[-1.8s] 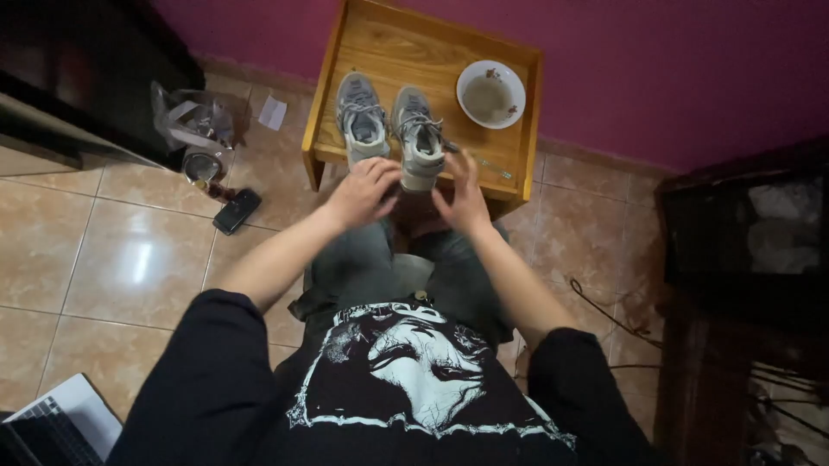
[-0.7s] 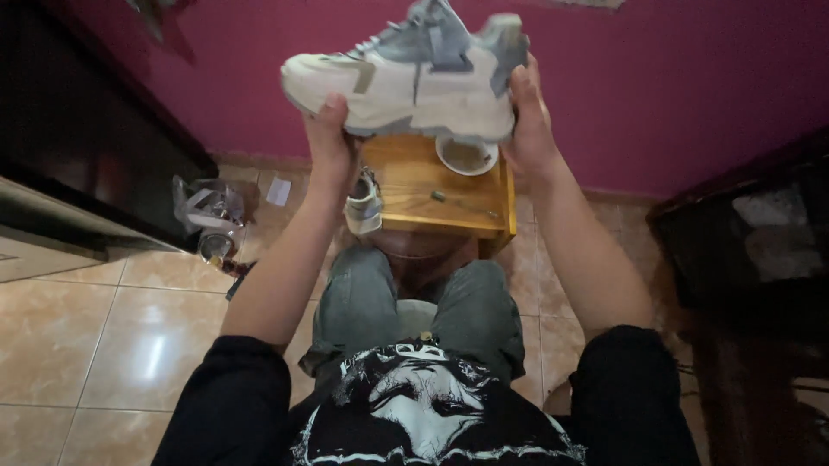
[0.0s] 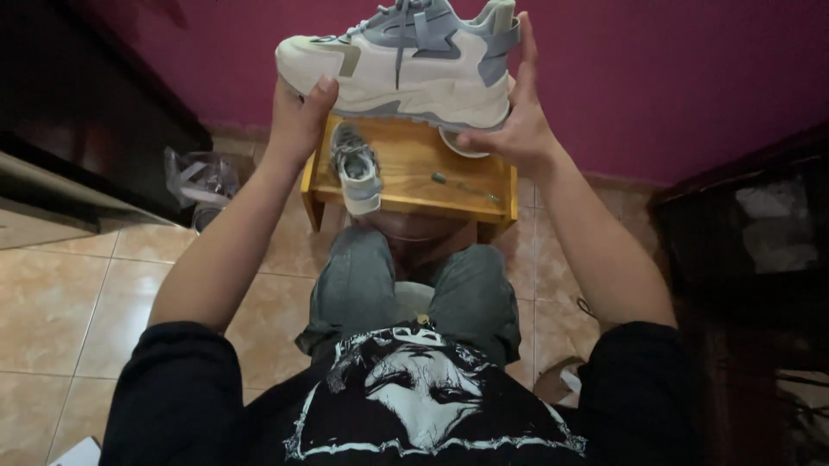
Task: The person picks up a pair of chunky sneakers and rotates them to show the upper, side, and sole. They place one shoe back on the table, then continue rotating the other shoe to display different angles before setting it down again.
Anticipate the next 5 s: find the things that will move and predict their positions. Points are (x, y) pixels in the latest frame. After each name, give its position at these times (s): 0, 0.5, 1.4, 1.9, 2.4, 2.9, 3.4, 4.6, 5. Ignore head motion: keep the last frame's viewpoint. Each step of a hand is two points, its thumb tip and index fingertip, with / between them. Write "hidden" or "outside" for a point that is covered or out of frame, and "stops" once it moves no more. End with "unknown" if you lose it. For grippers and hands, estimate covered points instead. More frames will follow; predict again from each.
white and blue-grey chunky sneaker: (402, 69) (406, 79) (413, 89) (407, 90) (390, 71) (370, 67) (377, 68) (396, 79) (397, 66)
left hand: (332, 77)/(333, 50) (339, 109)/(320, 61) (371, 98)/(292, 41) (348, 117)/(273, 33) (314, 83)/(256, 34) (293, 85)/(223, 25) (312, 94)/(231, 40) (423, 142)/(420, 145) (395, 124)/(418, 145)
right hand: (462, 141)/(528, 16) (462, 140)/(532, 21) (480, 113)/(513, 40) (477, 106)/(498, 57) (471, 94)/(519, 40) (479, 101)/(480, 36) (472, 75)/(493, 28) (421, 180)/(530, 105) (488, 134)/(528, 79)

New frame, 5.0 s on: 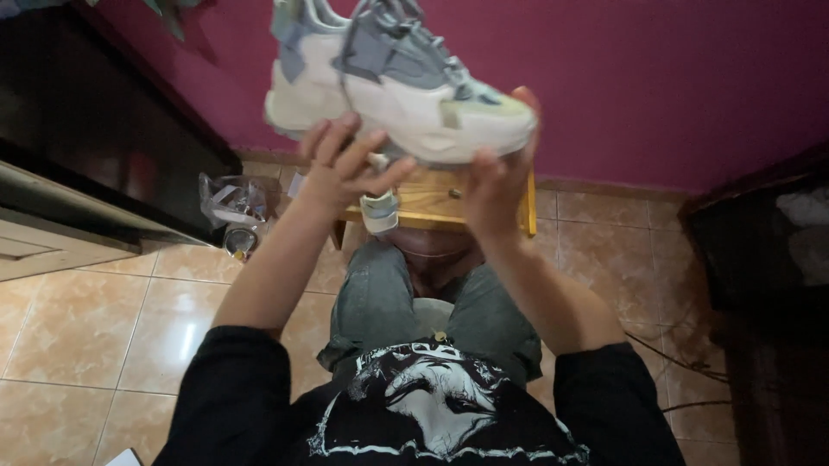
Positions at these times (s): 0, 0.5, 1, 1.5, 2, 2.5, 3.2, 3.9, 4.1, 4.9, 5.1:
white and blue-grey chunky sneaker: (395, 91) (468, 94) (447, 84) (454, 94) (463, 98) (421, 115) (419, 110) (407, 98) (403, 97) (363, 87) (372, 83)
left hand: (397, 144)/(419, 163) (381, 143)/(356, 115) (380, 130)/(316, 85) (391, 128)/(327, 94) (421, 163)/(366, 121) (356, 141)/(282, 99) (336, 129)/(263, 65) (324, 125)/(255, 58) (318, 124)/(250, 60) (305, 118)/(237, 54) (300, 99)/(248, 48)
right hand: (486, 150)/(525, 95) (587, 146)/(583, 86) (580, 137)/(572, 85) (575, 148)/(582, 80) (601, 121)/(547, 87) (563, 133)/(507, 110) (565, 137)/(522, 103) (553, 137)/(514, 111) (547, 137)/(509, 110) (544, 160)/(542, 120) (378, 319)/(355, 348)

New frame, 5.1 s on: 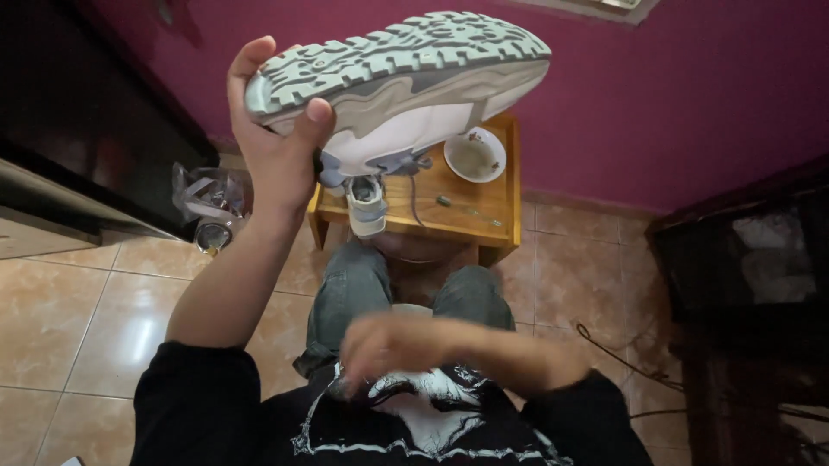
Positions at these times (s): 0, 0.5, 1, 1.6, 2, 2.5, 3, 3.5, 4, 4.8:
white and blue-grey chunky sneaker: (395, 93) (419, 95) (415, 88) (412, 91) (407, 79) (426, 86) (438, 105) (459, 146) (465, 151) (458, 148)
left hand: (324, 105)/(268, 47) (347, 108)/(299, 49) (337, 108)/(291, 49) (331, 114)/(284, 56) (319, 115)/(272, 65) (350, 133)/(291, 73) (378, 189)/(299, 102) (399, 235)/(336, 165) (437, 217)/(412, 258) (408, 240)/(410, 249)
right hand: (378, 329)/(352, 358) (362, 410)/(374, 403) (375, 389)/(378, 382) (396, 417)/(356, 394) (387, 423)/(350, 396) (373, 414)/(339, 394) (367, 413)/(350, 401) (368, 407)/(363, 390) (370, 401)/(333, 397) (367, 404)/(341, 398)

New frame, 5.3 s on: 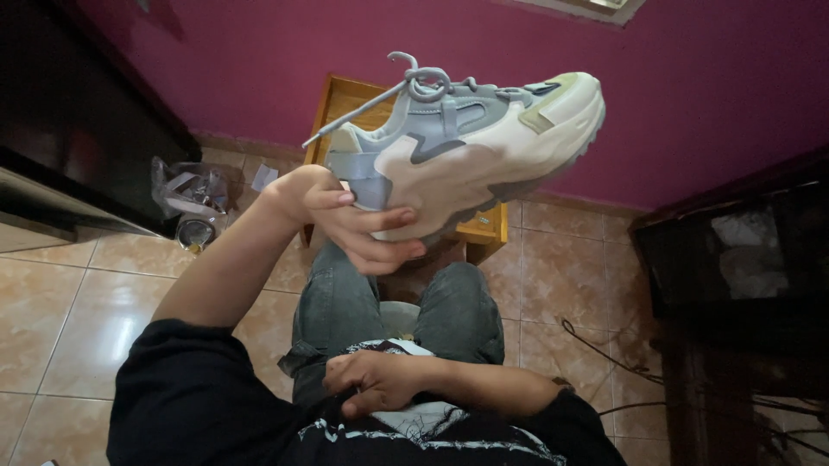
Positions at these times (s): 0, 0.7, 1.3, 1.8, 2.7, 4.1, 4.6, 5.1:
white and blue-grey chunky sneaker: (464, 149) (477, 162) (476, 170) (482, 177) (445, 160) (423, 175) (442, 262) (432, 269)
left hand: (385, 238)/(389, 247) (402, 238)/(408, 253) (390, 249)/(412, 260) (393, 246)/(412, 261) (382, 259)/(398, 253) (348, 276)/(297, 221) (374, 297)/(350, 252) (366, 295)/(340, 258)
right hand: (346, 414)/(322, 407) (347, 407)/(334, 401) (372, 386)/(372, 381) (307, 408)/(299, 405) (316, 406)/(301, 406) (488, 222)/(508, 182) (484, 305)/(509, 294) (510, 301)/(510, 276)

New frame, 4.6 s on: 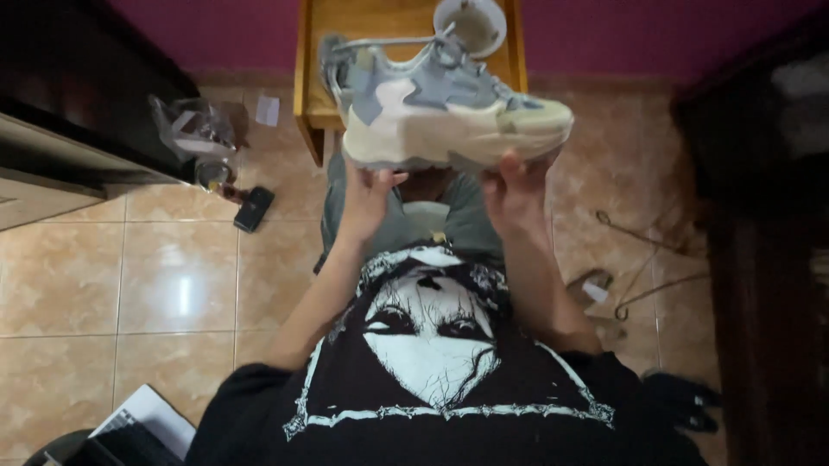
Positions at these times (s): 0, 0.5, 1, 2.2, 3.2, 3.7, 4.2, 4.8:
white and blue-grey chunky sneaker: (453, 114) (443, 120) (439, 119) (433, 125) (421, 117) (422, 134) (414, 140) (464, 138)
left hand: (386, 170)/(354, 130) (374, 155)/(342, 132) (372, 152)/(337, 121) (373, 156)/(339, 125) (372, 140)/(347, 131) (368, 142)/(345, 119) (381, 150)/(326, 125) (468, 205)/(451, 173)
right hand: (506, 150)/(533, 131) (536, 142)/(533, 117) (538, 156)/(507, 107) (530, 160)/(489, 124) (488, 137)/(502, 109) (493, 138)/(519, 109) (496, 141)/(518, 113) (473, 158)/(503, 131)

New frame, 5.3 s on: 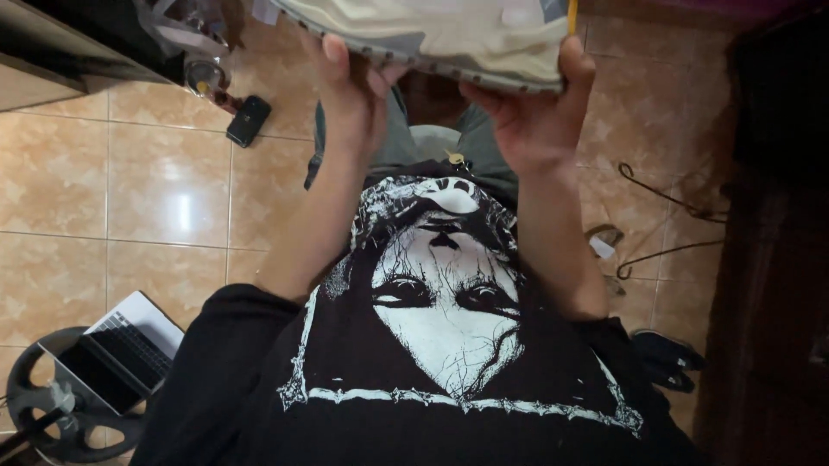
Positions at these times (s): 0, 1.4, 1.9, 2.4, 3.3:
white and blue-grey chunky sneaker: (434, 36) (432, 52) stops
left hand: (333, 52)/outside (317, 14)/outside (313, 16)/outside (310, 17)/outside (375, 32)/outside
right hand: (569, 51)/(515, 19) (556, 41)/(560, 5) (556, 39)/(546, 11) (547, 41)/(541, 17) (555, 41)/(557, 13)

